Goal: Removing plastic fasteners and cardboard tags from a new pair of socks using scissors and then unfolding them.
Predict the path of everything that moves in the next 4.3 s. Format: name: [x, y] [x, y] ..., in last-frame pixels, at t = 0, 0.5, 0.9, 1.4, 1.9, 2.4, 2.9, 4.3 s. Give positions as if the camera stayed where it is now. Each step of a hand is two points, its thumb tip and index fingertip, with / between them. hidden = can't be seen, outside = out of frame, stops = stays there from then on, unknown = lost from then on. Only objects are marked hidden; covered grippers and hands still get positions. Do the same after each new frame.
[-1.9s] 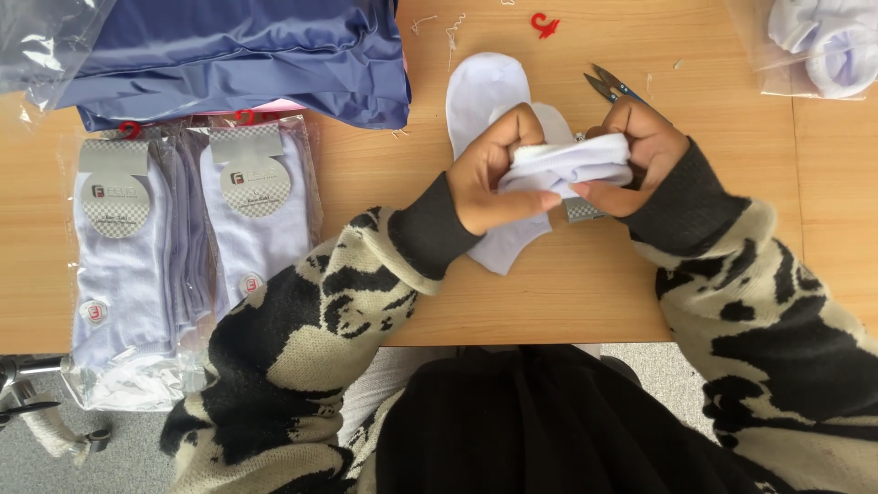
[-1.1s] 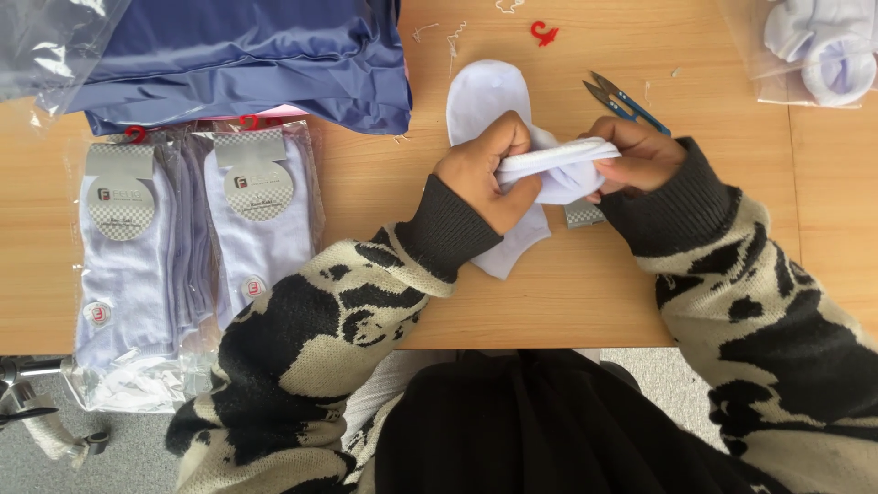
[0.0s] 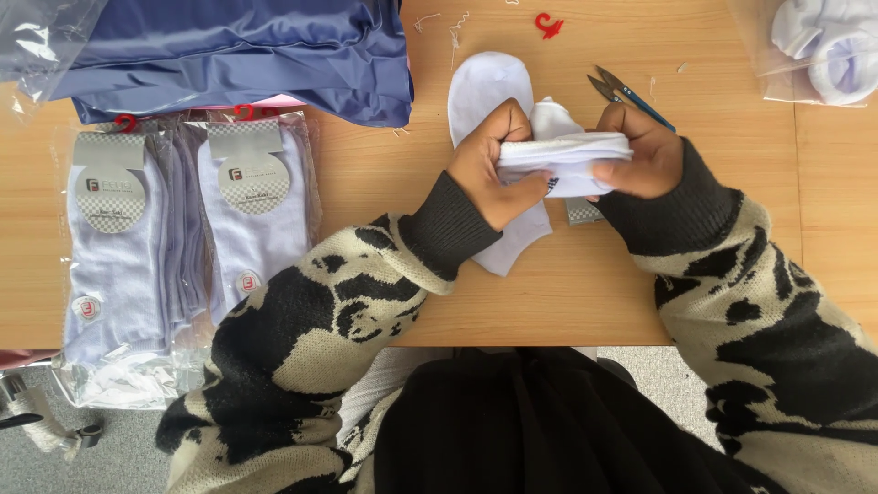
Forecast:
white ankle sock: [564, 158] [568, 159] [567, 143] [578, 164] [582, 209] [589, 221] [597, 171] [609, 85]
left hand: [544, 171]/[513, 161] [546, 162]/[520, 171] [524, 150]/[507, 154] [559, 162]/[527, 159] [576, 258]/[545, 239] [564, 247]/[586, 228] [572, 219]/[556, 213] [504, 104]/[476, 147]
right hand: [594, 170]/[607, 155] [613, 140]/[619, 156] [607, 145]/[606, 126] [606, 160]/[620, 135] [615, 176]/[625, 110] [599, 183]/[624, 111] [671, 150]/[619, 130] [701, 58]/[728, 43]

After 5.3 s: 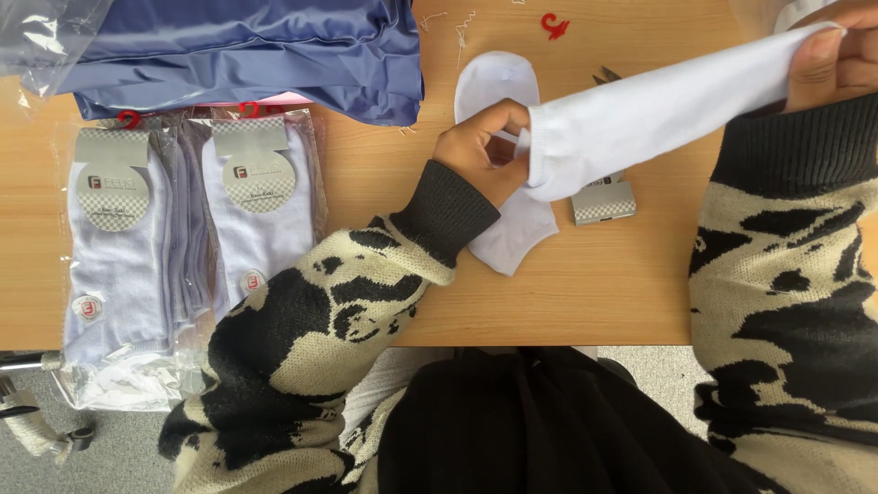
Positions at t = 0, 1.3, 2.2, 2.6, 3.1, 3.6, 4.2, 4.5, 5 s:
white ankle sock: [665, 110] [602, 156] [586, 229] [585, 221] [584, 209] [542, 170] [511, 153] stops
left hand: [526, 161]/[536, 143] [527, 179]/[512, 182] [570, 163]/[578, 156] [568, 160]/[540, 128] [530, 150]/[578, 148] [501, 87]/[516, 67] [475, 101]/[482, 41] [473, 107]/[484, 47] [472, 114]/[481, 58]
right hand: [817, 24]/[818, 24] [691, 72]/[703, 66] [621, 148]/[635, 122] [593, 153]/[619, 114] [606, 115]/[651, 99] [573, 228]/[549, 191] [542, 227]/[533, 192] [529, 230]/[535, 215] [559, 219]/[566, 184]

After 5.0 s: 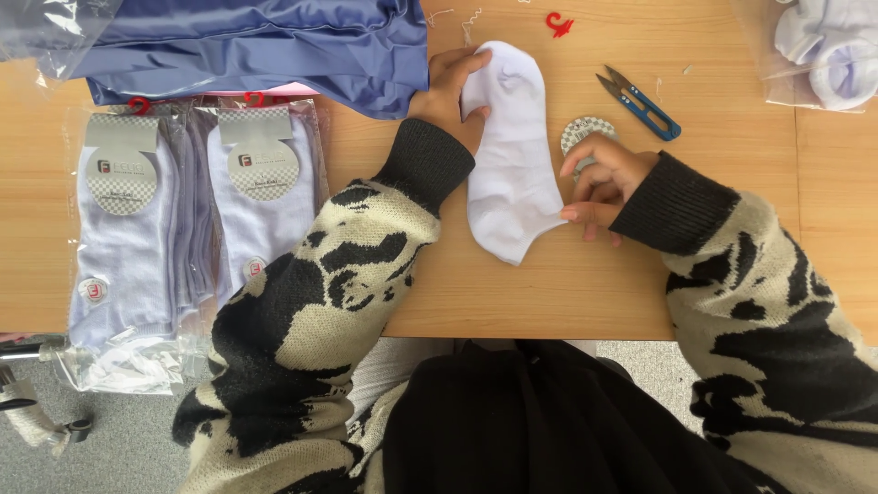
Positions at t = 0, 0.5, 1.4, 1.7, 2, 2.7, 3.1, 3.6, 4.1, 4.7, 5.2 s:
small round sticker: hidden hidden outside outside outside outside outside outside outside [737, 8] outside
left hand: [477, 111]/[487, 56] [524, 222]/[529, 149] [522, 264]/[502, 136] [530, 271]/[501, 135] [543, 254]/[510, 128] [481, 135]/[495, 82] [495, 159]/[495, 57] [490, 161]/[484, 70] [498, 165]/[494, 76] stops
right hand: [562, 216]/[569, 181] [548, 213]/[545, 134] [473, 207]/[473, 91] [467, 196]/[467, 85] [476, 191]/[479, 80] [531, 92]/[517, 55] [524, 109]/[505, 63] outside [753, 13]/outside [726, 17]/[740, 18] outside

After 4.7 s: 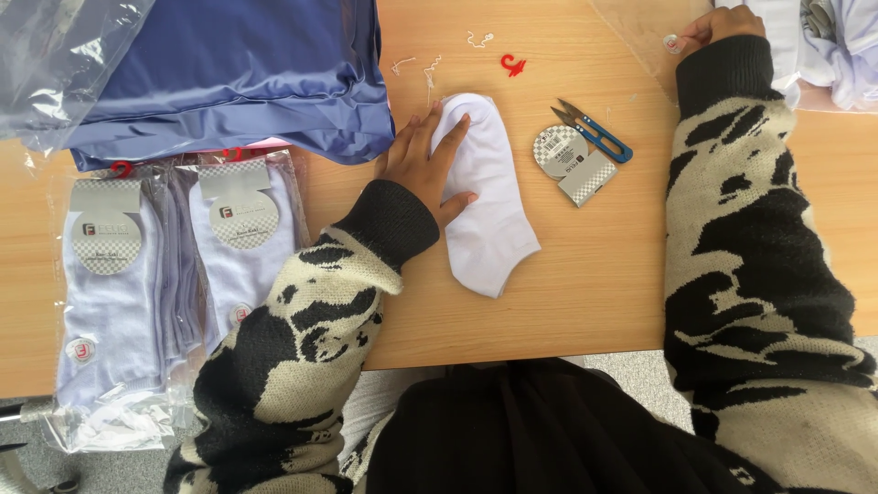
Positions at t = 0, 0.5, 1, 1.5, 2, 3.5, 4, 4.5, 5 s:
small round sticker: [672, 43] [689, 29] [685, 30] [620, 38] [447, 242] [464, 246] [473, 243] stops
left hand: [472, 198]/[463, 120] [472, 198]/[463, 118] [474, 200]/[465, 121] [480, 251]/[462, 138] [465, 278]/[463, 145] [487, 261]/[465, 144] [488, 261]/[455, 142] [494, 239]/[453, 134] [441, 141]/[440, 126]
right hand: [669, 44]/[681, 44] [708, 24]/[711, 24] [700, 33]/[713, 21] [654, 46]/[651, 34] [473, 238]/[478, 230] [471, 240]/[495, 214] [463, 217]/[502, 210] [487, 196]/[498, 186] [500, 127]/[510, 130]

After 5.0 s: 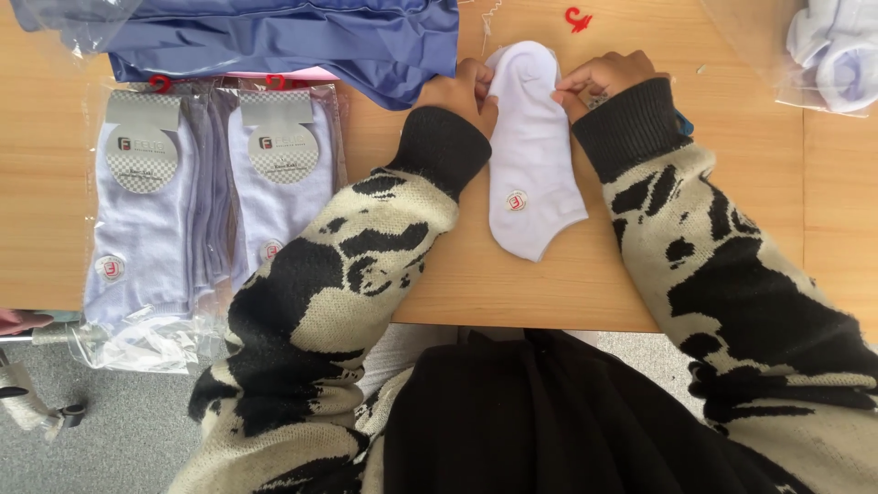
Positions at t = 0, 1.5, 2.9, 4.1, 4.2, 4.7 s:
white ankle sock: [531, 151] [540, 147] [537, 173] [554, 229] [555, 233] [555, 225]
white ankle sock: [528, 151] [538, 146] [537, 171] [551, 225] [552, 229] [553, 222]
grey checkered cardboard tag: [593, 99] [593, 99] [650, 95] [647, 173] stops
small round sticker: [516, 200] [516, 200] [516, 200] [533, 274] stops
left hand: [486, 99]/[486, 83] [549, 164]/[537, 97] [519, 157]/[506, 96] [503, 125]/[535, 105] [463, 124]/[484, 63] [572, 147]/[557, 130]
right hand: [552, 90]/[562, 95] [583, 201]/[598, 186] [668, 113]/[652, 82] [583, 143]/[586, 137] [584, 146]/[587, 141] [589, 140]/[589, 137]

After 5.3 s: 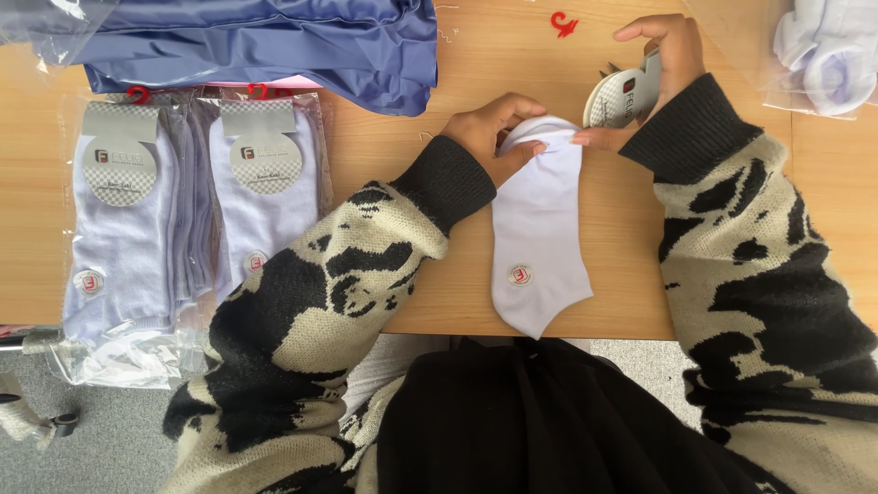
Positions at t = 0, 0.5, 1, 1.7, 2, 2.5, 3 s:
grey checkered cardboard tag: [626, 96] [608, 82] [580, 86] [564, 110] [550, 118] [540, 125] [534, 119]
left hand: [541, 145]/[542, 115] [547, 144]/[557, 117] [549, 145]/[554, 119] [540, 140]/[544, 125] [536, 140]/[498, 111] [520, 128]/[476, 105] [509, 123]/[468, 108]
right hand: [576, 140]/[628, 37] [589, 95]/[652, 6] [612, 88]/[599, 94] [607, 86]/[597, 104] [590, 106]/[583, 109] [566, 136]/[557, 135] [560, 134]/[553, 133]

